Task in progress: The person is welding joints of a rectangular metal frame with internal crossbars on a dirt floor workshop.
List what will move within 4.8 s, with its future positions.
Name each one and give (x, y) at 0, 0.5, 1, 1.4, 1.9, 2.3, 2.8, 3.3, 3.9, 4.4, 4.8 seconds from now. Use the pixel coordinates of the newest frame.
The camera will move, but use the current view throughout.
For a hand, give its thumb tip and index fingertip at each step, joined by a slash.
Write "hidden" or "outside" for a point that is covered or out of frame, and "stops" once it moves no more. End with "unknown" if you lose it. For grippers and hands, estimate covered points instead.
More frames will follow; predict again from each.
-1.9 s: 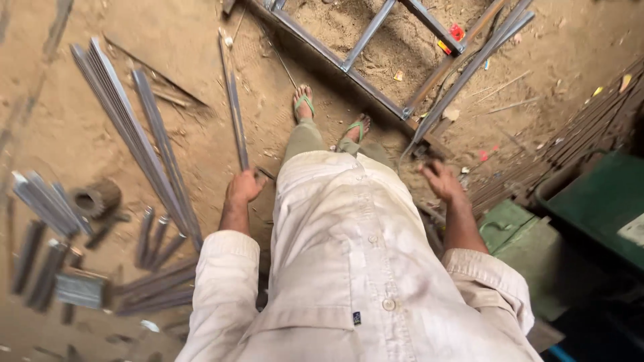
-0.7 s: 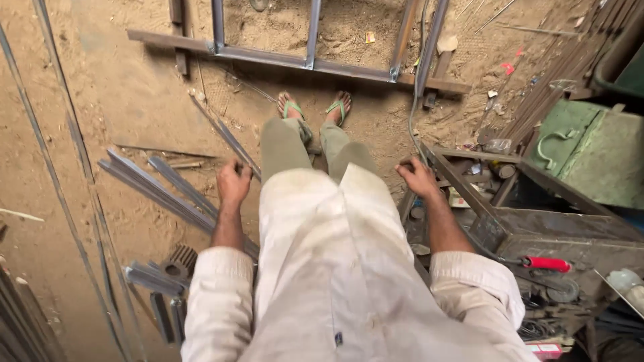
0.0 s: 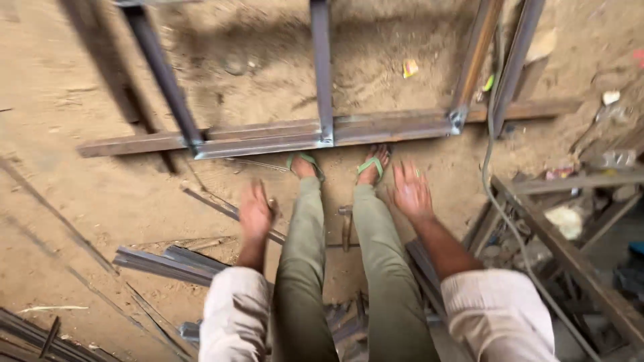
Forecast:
welded metal frame with crossbars: (320, 60) (329, 89) (328, 97) (327, 23) stops
left hand: (270, 196)/(257, 180) (254, 145)/(253, 142) (254, 147)/(251, 143) (274, 229)/(262, 204) (341, 241)/(326, 228) (351, 259)/(333, 245) (340, 289)/(291, 260) (343, 269)/(310, 253) (355, 265)/(315, 246) stops
right hand: (389, 187)/(395, 164) (390, 140)/(391, 129) (386, 141)/(383, 128) (484, 271)/(502, 276) unknown

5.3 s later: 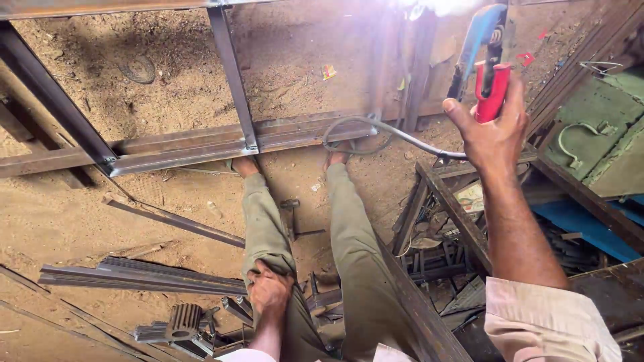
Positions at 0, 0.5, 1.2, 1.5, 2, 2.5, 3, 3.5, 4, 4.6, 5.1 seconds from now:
red-handled welding electrode holder: (493, 82) (490, 83) (487, 81) (486, 82) (483, 85) (468, 102) (467, 102) (457, 104) (359, 199) (300, 265) (302, 290)
left hand: (291, 276)/(257, 262) (290, 276)/(257, 263) (290, 277)/(254, 264) (289, 277)/(255, 264) (287, 276)/(255, 265) (290, 277)/(256, 265) (288, 278)/(255, 266) (284, 278)/(256, 267) (289, 279)/(257, 267) (283, 279)/(254, 267) (279, 282)/(250, 270)
right hand: (444, 103)/(490, 78) (441, 104)/(493, 75) (440, 102)/(490, 75) (440, 101)/(488, 74) (440, 107)/(486, 76) (426, 111)/(469, 89) (427, 107)/(473, 83) (432, 114)/(471, 92) (359, 177)/(378, 158) (323, 234)/(333, 221) (326, 245)/(339, 227)

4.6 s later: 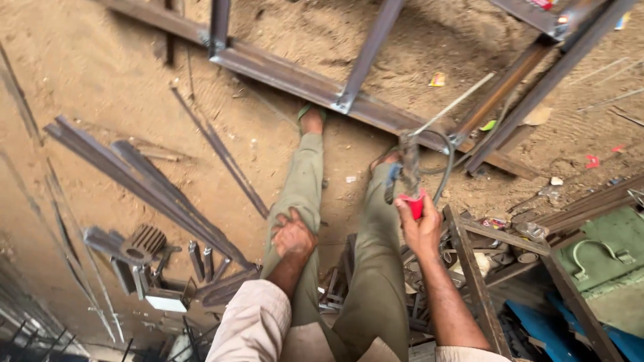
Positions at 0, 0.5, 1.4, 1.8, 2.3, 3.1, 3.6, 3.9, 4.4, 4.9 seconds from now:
red-handled welding electrode holder: (413, 199) (410, 219) outside outside outside outside outside outside outside hidden
left hand: (310, 233)/(289, 209) (312, 231)/(290, 207) (243, 214)/(230, 196) (231, 237)/(217, 212) (276, 258)/(266, 236) (176, 311)/(166, 288) (187, 302)/(179, 286) (204, 316)/(198, 297) (225, 341)/(213, 314) (254, 256)/(231, 217)
right hand: (396, 201)/(406, 195) (397, 211)/(411, 202) (426, 346)/(439, 333) outside outside outside outside outside outside (370, 346)/(370, 341)

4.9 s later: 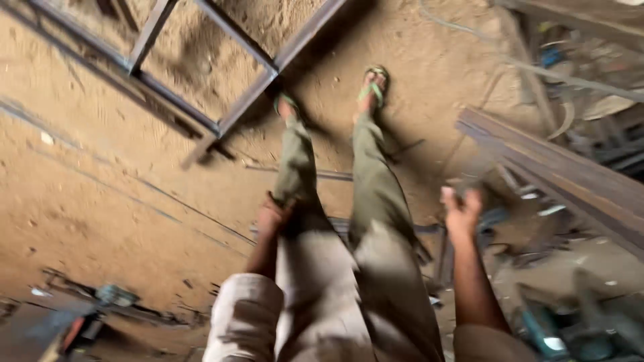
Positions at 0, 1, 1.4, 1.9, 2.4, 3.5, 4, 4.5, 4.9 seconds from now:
short flat metal bar: (473, 176) (331, 59) (335, 56) (338, 57) (338, 63) (320, 59) (312, 43) (315, 47) (315, 51)
left hand: (295, 196)/(267, 188) (292, 178)/(268, 167) (287, 175)/(264, 163) (288, 182)/(264, 168) (285, 176)/(263, 161) (277, 174)/(253, 160) (280, 171)/(256, 158) (281, 169)/(259, 160) (282, 174)/(259, 165)
right hand: (451, 182)/(454, 179) (333, 74)/(332, 82) (339, 63)/(341, 70) (340, 60)/(341, 69) (339, 65)/(341, 69) (319, 66)/(319, 70) (316, 52)/(319, 54) (316, 54)/(322, 67) (310, 58)/(319, 64)

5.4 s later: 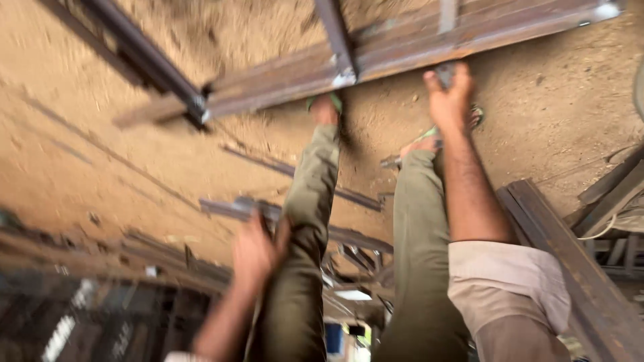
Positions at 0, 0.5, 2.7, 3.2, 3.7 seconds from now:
welded metal frame with crossbars: (332, 35) (350, 40) hidden hidden hidden
short flat metal bar: (446, 65) (553, 61) hidden hidden hidden
left hand: (289, 221)/(260, 204) (272, 109)/(259, 78) unknown
right hand: (427, 74)/(442, 67) (501, 119)/(528, 86) unknown

